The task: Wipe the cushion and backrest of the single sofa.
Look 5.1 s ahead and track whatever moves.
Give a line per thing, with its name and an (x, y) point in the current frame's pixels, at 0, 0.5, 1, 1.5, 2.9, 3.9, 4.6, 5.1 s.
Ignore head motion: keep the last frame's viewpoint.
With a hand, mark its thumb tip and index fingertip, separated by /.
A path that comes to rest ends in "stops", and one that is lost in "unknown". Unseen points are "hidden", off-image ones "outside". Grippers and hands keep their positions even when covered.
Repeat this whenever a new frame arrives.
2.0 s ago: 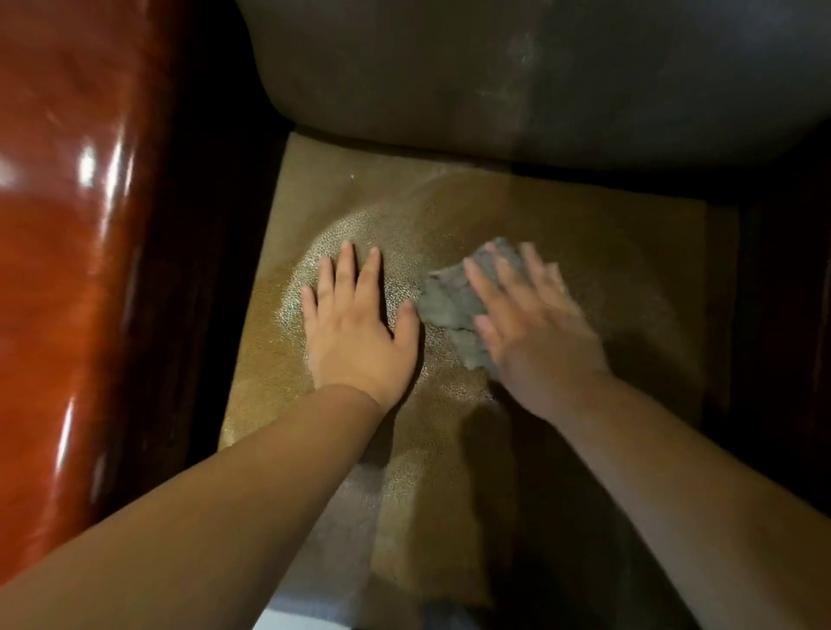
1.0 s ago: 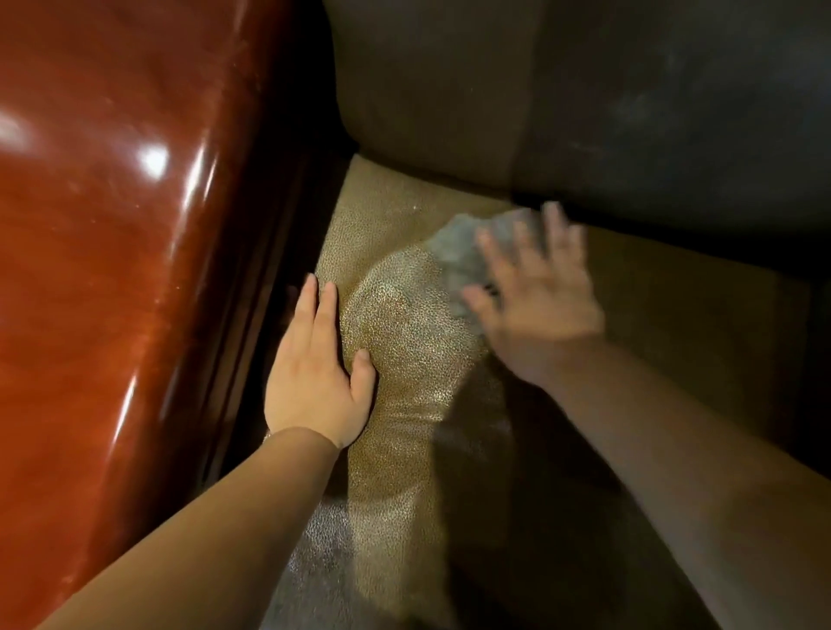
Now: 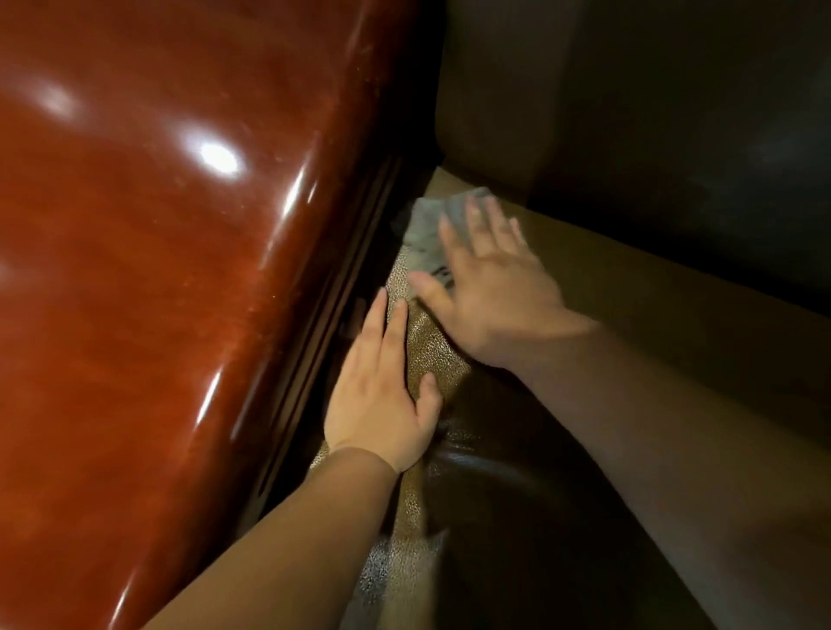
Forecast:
gray cleaning cloth: (445, 233) (445, 229) (412, 339) (432, 344) (652, 401) outside hidden hidden
left hand: (429, 372)/(396, 300) (425, 374)/(388, 299) (418, 377)/(361, 313) (416, 387)/(376, 323) (462, 465)/(434, 390) outside/(310, 616) unknown
right hand: (420, 266)/(452, 209) (442, 251)/(454, 199) (425, 368)/(398, 315) (451, 368)/(442, 310) (609, 424)/(660, 371) outside unknown

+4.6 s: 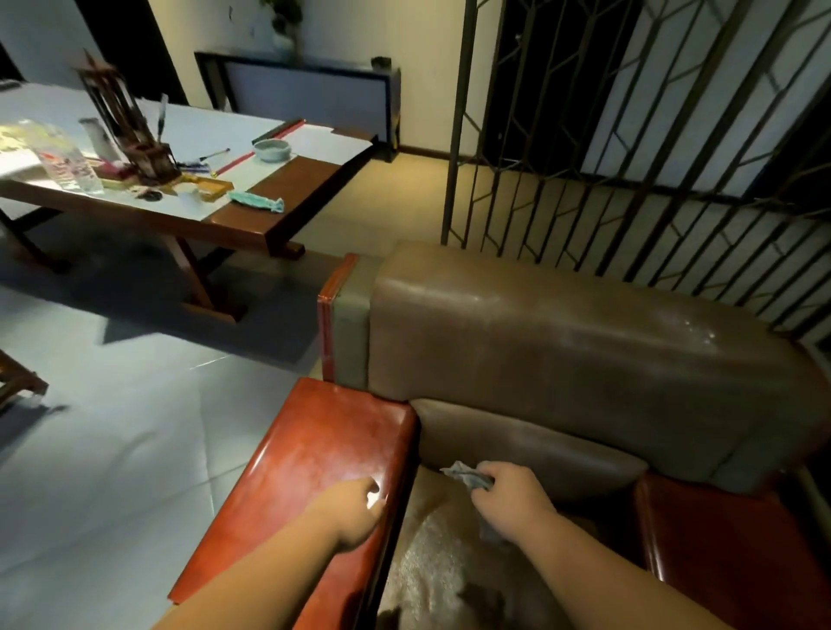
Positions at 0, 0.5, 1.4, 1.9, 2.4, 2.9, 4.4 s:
gray cleaning cloth: (473, 487) (456, 433) (447, 330) (391, 291) (387, 290) (392, 290) (415, 282)
left hand: (381, 495)/(374, 484) (353, 465)/(348, 455) (422, 367)/(409, 357) (389, 319)/(376, 310) (374, 284)/(372, 268) (374, 288)/(371, 270) (375, 281)/(371, 269)
right hand: (476, 492)/(468, 491) (460, 439)/(454, 435) (454, 338)/(446, 336) (397, 290)/(394, 290) (381, 288)/(378, 270) (381, 300)/(378, 279) (409, 283)/(411, 266)

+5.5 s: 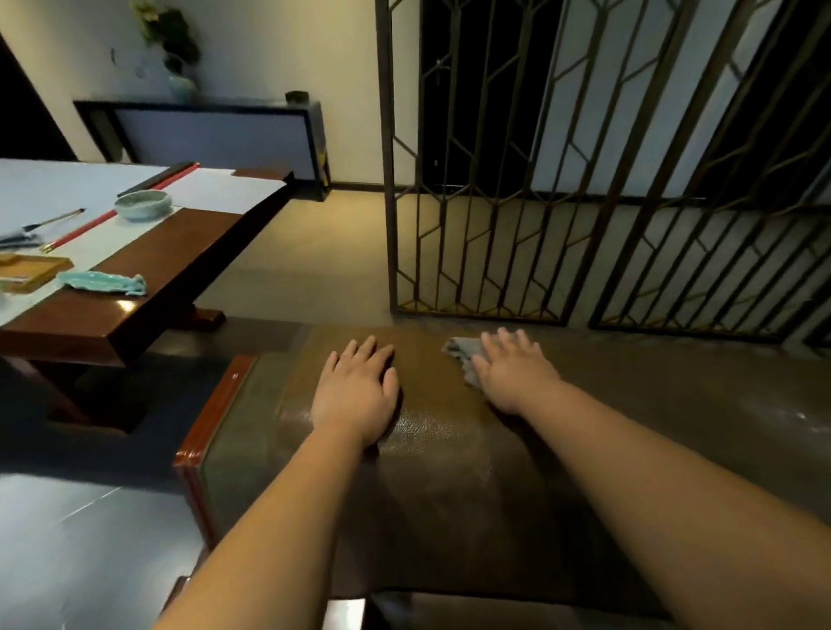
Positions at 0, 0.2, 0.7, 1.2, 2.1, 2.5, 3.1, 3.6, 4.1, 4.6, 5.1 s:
gray cleaning cloth: (475, 360) (466, 350) (505, 364) (527, 394) (645, 418) (646, 413) (652, 356) (686, 361) (732, 403) outside outside
left hand: (391, 366)/(388, 344) (396, 372)/(388, 342) (397, 372)/(388, 341) (396, 370)/(386, 339) (457, 389)/(437, 355) (535, 378)/(502, 349) (560, 383)/(534, 346) (561, 382)/(538, 346) (560, 382)/(538, 348) (609, 350)/(575, 331) (711, 396)/(683, 356)
right hand: (476, 354)/(486, 329) (433, 350)/(444, 321) (473, 364)/(477, 336) (491, 400)/(497, 365) (640, 421)/(636, 380) (648, 417)/(640, 373) (625, 348)/(622, 328) (662, 358)/(663, 335) (728, 410)/(724, 375) outside outside

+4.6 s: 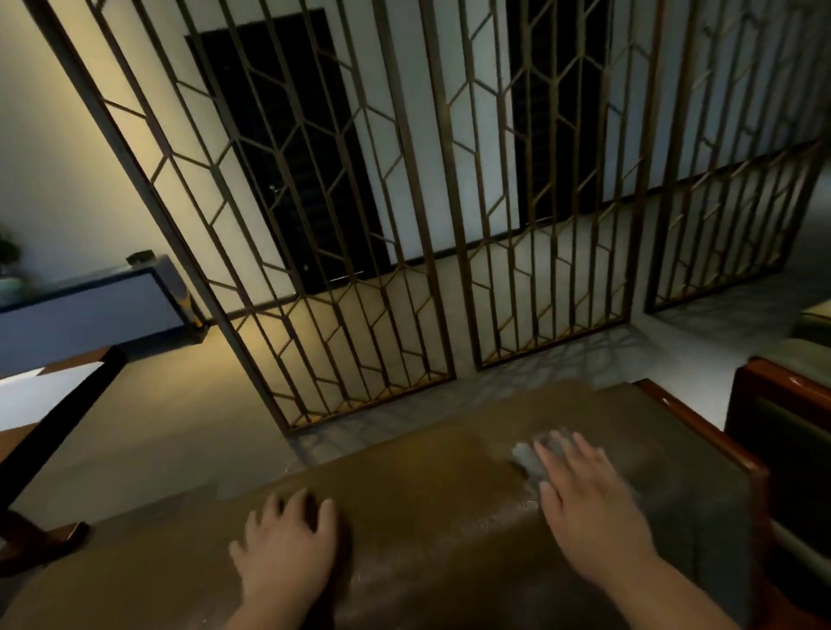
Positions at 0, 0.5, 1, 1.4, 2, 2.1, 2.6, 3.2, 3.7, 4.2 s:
gray cleaning cloth: (552, 464) (582, 437) (587, 415) (555, 396) (564, 390) (535, 420) (547, 489) (544, 574) (536, 610) (575, 607)
left hand: (329, 472)/(316, 455) (435, 476)/(419, 437) (433, 481)/(418, 443) (433, 478)/(417, 440) (430, 481)/(417, 447) (430, 482)/(416, 447) (431, 481)/(413, 448) (440, 495)/(434, 452) (444, 498)/(436, 453) (447, 498)/(441, 453)
right hand: (541, 485)/(534, 445) (571, 444)/(568, 412) (559, 413)/(564, 385) (539, 395)/(541, 371) (546, 390)/(549, 369) (509, 432)/(505, 397) (531, 518)/(525, 477) (500, 600)/(543, 548) outside/(541, 584) (548, 618)/(599, 588)

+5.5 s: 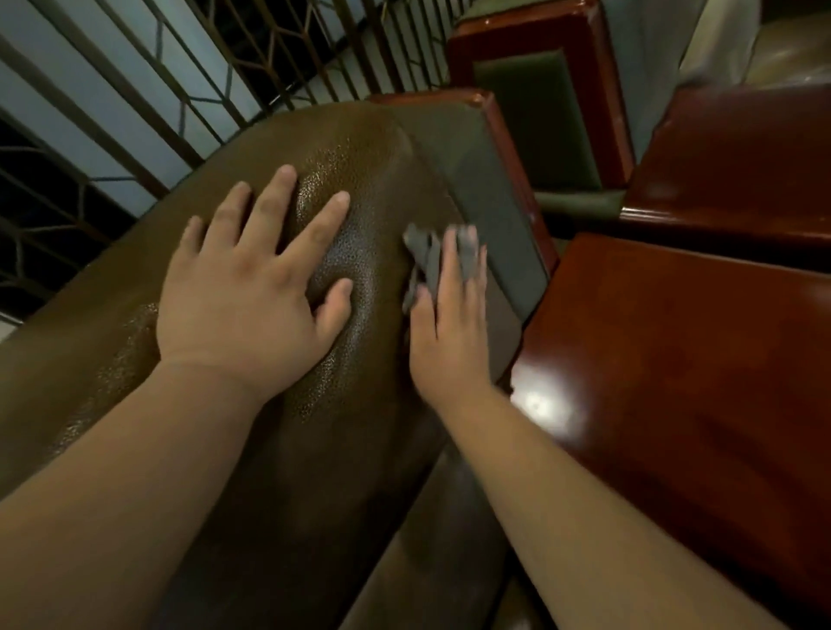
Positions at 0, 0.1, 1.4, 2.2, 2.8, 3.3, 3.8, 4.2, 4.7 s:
gray cleaning cloth: (439, 264) (450, 362) (424, 418) (255, 402) (87, 544) (91, 581) outside (257, 566) (356, 532)
left hand: (350, 273)/(332, 186) (356, 276)/(329, 187) (359, 280)/(323, 188) (6, 548)/outside outside outside outside outside outside
right hand: (424, 289)/(455, 237) (432, 373)/(464, 324) (399, 438)/(431, 395) (216, 430)/(266, 343) (2, 603)/(66, 466) outside/(56, 532) outside outside/(274, 510) (308, 591)/(366, 518)

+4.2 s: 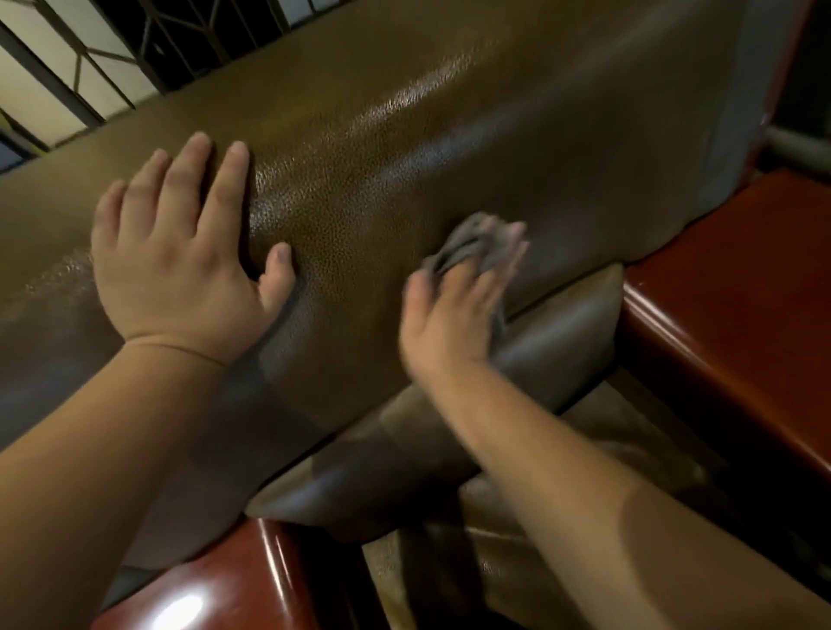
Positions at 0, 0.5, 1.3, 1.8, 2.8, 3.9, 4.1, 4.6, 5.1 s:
gray cleaning cloth: (473, 257) (503, 300) (377, 369) (351, 392) (314, 421) (188, 435) (116, 414) (40, 442) (97, 485)
left hand: (275, 235)/(224, 146) (293, 266)/(222, 176) (287, 278)/(227, 182) (305, 448)/(245, 398) (294, 519)/(213, 494) (251, 584)/(201, 560) (249, 584)/(196, 559) (245, 589)/(197, 569) (233, 598)/(182, 588)
right hand: (423, 265)/(487, 233) (466, 313)/(500, 304) (343, 423)/(362, 343) (344, 461)/(300, 412) (331, 476)/(282, 462) (204, 496)/(128, 478) (127, 480)/(32, 450) (61, 519)/outside (111, 552)/(26, 535)

